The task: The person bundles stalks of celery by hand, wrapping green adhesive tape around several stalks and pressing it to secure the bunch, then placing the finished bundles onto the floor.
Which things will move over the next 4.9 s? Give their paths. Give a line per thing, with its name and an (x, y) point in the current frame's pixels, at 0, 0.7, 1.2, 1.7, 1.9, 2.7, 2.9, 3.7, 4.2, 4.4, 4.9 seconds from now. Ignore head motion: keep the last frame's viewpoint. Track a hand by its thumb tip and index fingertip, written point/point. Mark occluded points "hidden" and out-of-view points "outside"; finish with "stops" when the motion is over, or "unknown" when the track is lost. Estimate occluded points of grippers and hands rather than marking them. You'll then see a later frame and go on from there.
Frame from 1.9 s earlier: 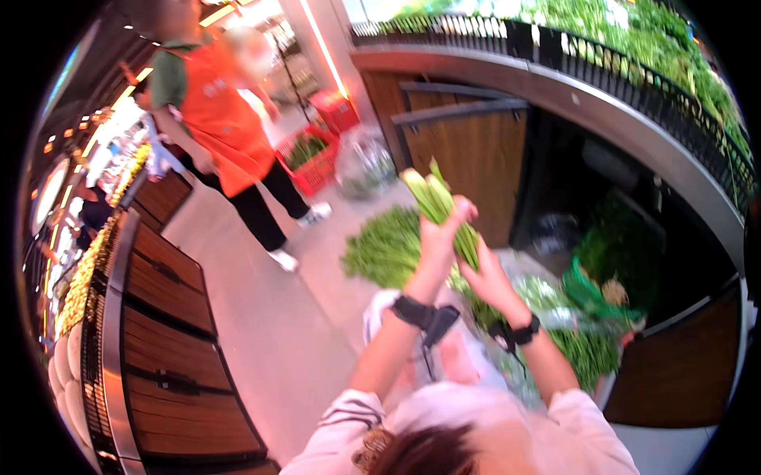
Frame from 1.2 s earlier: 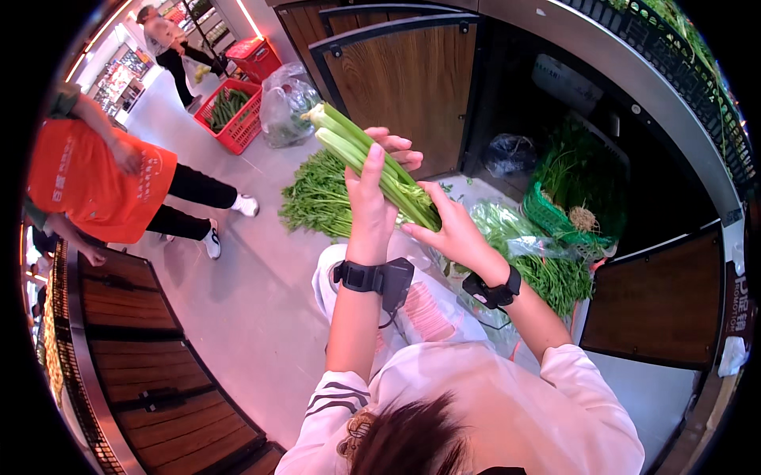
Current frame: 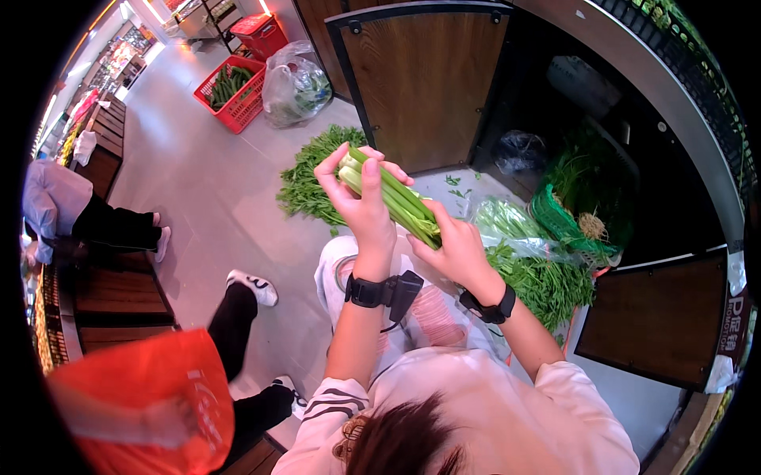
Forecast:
bunch of celery: (404, 208) (405, 212) (426, 209) (438, 191) stops
left hand: (366, 159)/(346, 148) (381, 171)/(373, 154) (375, 153)/(380, 176) (413, 150)/(404, 159) (402, 152)/(398, 165) (407, 153)/(405, 167) (408, 151)/(407, 166) (416, 154)/(410, 161) (422, 157)/(412, 161) (423, 156)/(413, 159) (421, 159)/(417, 164)
right hand: (411, 238)/(422, 204) (425, 253)/(428, 219) (474, 259)/(485, 233) (499, 292)/(499, 287) (494, 275)/(498, 264) (488, 263)/(496, 259) (501, 228)/(499, 230) (476, 255)/(477, 254) (463, 254)/(465, 251) (470, 246)/(466, 245) (486, 284)/(488, 270)

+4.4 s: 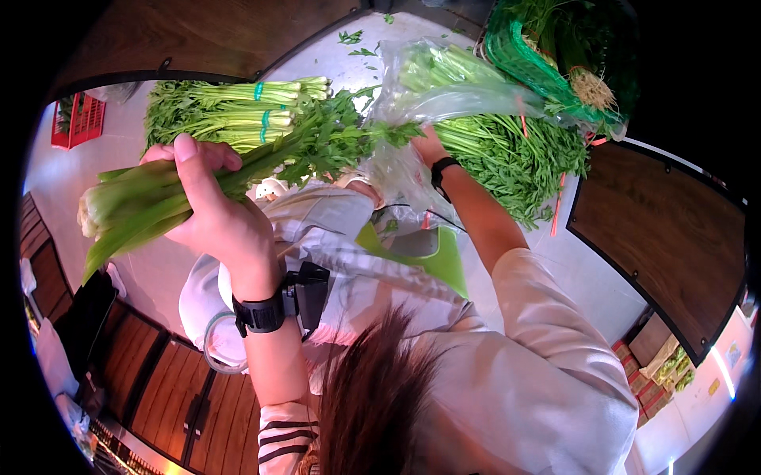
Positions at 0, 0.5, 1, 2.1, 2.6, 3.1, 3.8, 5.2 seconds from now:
bunch of celery: (250, 166) (251, 176) (226, 228) outside outside (246, 400) (163, 327) (227, 425)
celery head with pale base: hidden (473, 165) (590, 234) hidden hidden hidden hidden hidden
left hand: (183, 134)/(176, 150) (188, 136)/(189, 150) (145, 183)/(151, 183) unknown
right hand: (404, 127)/(399, 123) (439, 185)/(437, 164) (648, 203)/(663, 194) unknown

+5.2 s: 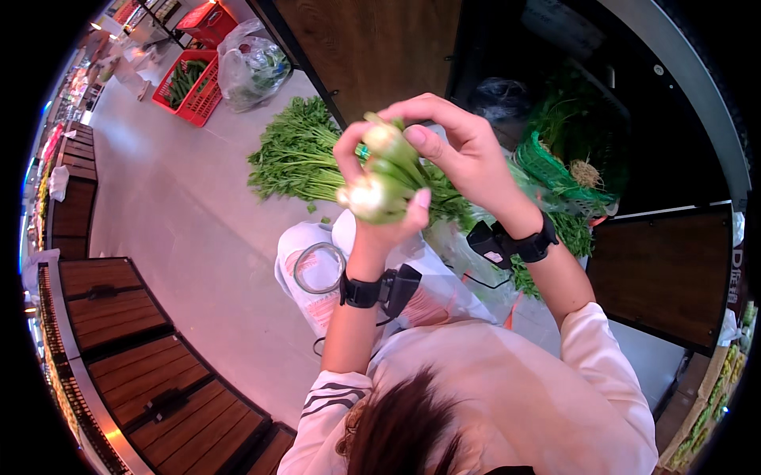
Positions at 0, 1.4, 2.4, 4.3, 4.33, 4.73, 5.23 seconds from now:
bunch of celery: (404, 180) (469, 217) (450, 202) (212, 201) (234, 195) (289, 255) (264, 255)
left hand: (422, 186)/(360, 129) (494, 234)/(443, 192) (462, 194)/(420, 162) (133, 213)/(136, 212) (154, 208)/(149, 209) (295, 245)/(282, 217) (278, 249)/(264, 226)
right hand: (407, 139)/(385, 123) (458, 149)/(436, 163) (423, 200)/(421, 186) (452, 228)/(450, 224) (460, 231)/(459, 231) (499, 271)/(503, 272) (504, 233)/(508, 228)

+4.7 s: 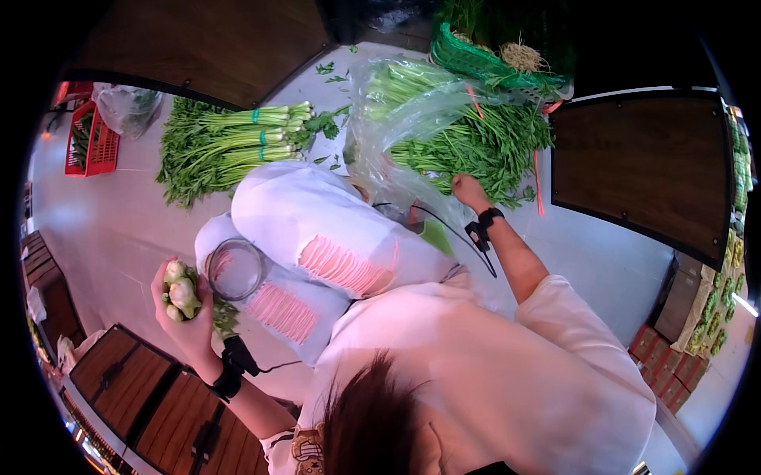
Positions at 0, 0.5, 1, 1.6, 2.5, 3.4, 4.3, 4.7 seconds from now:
bunch of celery: (190, 297) (177, 303) (188, 316) (139, 380) (154, 390) (211, 414) (169, 413) (173, 413)
thin celery stalk: hidden hidden (477, 164) (317, 188) (188, 394) (197, 385) (295, 335) (168, 339)
left hand: (192, 282)/(164, 267) (187, 288)/(166, 272) (169, 299)/(146, 284) (107, 390)/(84, 367) (123, 382)/(114, 377) (205, 426)/(179, 428) (148, 418)/(128, 420) (149, 439)/(135, 443)
right hand: (445, 188)/(450, 188) (439, 144)/(442, 137) (509, 173)/(509, 171) (436, 321)/(388, 282) (203, 398)/(173, 389) (183, 354)/(169, 366) (307, 323)/(293, 335) (172, 344)/(160, 331)

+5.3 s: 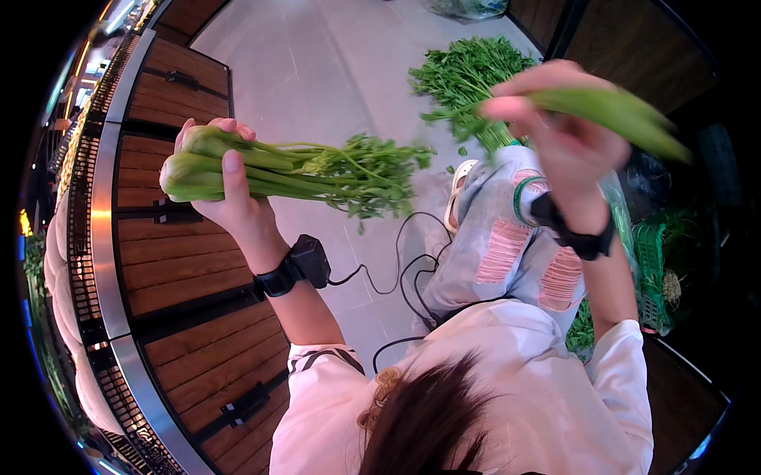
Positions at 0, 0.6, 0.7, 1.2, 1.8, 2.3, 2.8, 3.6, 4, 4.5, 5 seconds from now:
bunch of celery: (285, 170) (338, 144) (339, 142) (352, 154) (403, 142) (526, 133) (580, 195) (568, 207) (569, 207) (575, 211) (592, 179)
left hand: (236, 147)/(199, 119) (362, 141)/(283, 85) (366, 139)/(290, 87) (298, 123)/(267, 91) (387, 272)/(310, 146) (326, 145)/(380, 113) (488, 159)/(490, 152) (520, 195)/(511, 166) (516, 191)/(516, 175) (512, 210)/(527, 168) (510, 197)/(524, 162)
right hand: (500, 107)/(518, 88) (350, 156)/(349, 128) (360, 155)/(351, 122) (383, 162)/(394, 96) (389, 132)/(384, 113) (505, 125)/(503, 117) (547, 190)/(537, 165) (548, 208)/(538, 172) (543, 221)/(539, 175) (549, 204)/(539, 176) (563, 187)/(544, 159)

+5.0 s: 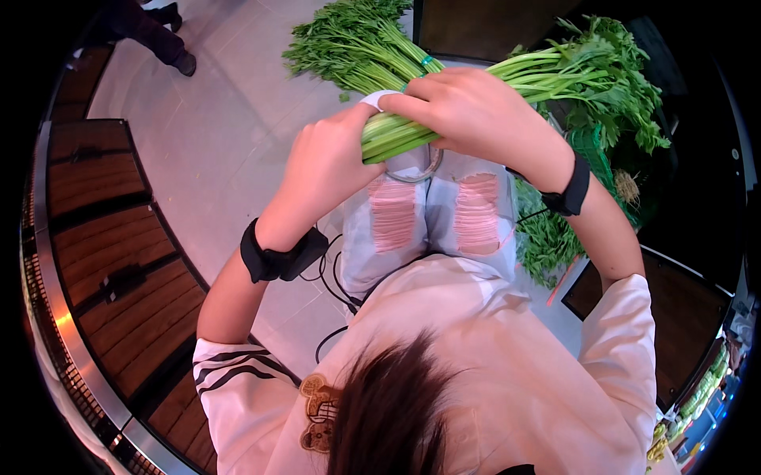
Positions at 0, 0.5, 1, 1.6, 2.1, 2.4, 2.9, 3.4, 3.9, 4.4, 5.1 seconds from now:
bunch of celery: (470, 101) (454, 119) (463, 97) (472, 89) (469, 92) (447, 81) (463, 98) (456, 99) (425, 68) (424, 68) (402, 61)
left hand: (375, 157)/(377, 113) (355, 157)/(364, 115) (366, 154)/(362, 118) (387, 169)/(376, 140) (387, 172)/(375, 141) (387, 164)/(373, 138) (389, 167)/(376, 137) (388, 167)/(374, 136) (390, 152)/(371, 130) (403, 150)/(377, 134) (398, 145)/(375, 131)
right hand: (436, 123)/(395, 101) (406, 126)/(389, 112) (437, 109)/(410, 81) (454, 157)/(460, 146) (483, 208)/(484, 206) (489, 200)/(491, 200) (454, 196)/(464, 177) (472, 204)/(475, 197) (469, 202)/(468, 194) (441, 278)/(443, 274) (470, 356)/(475, 359)

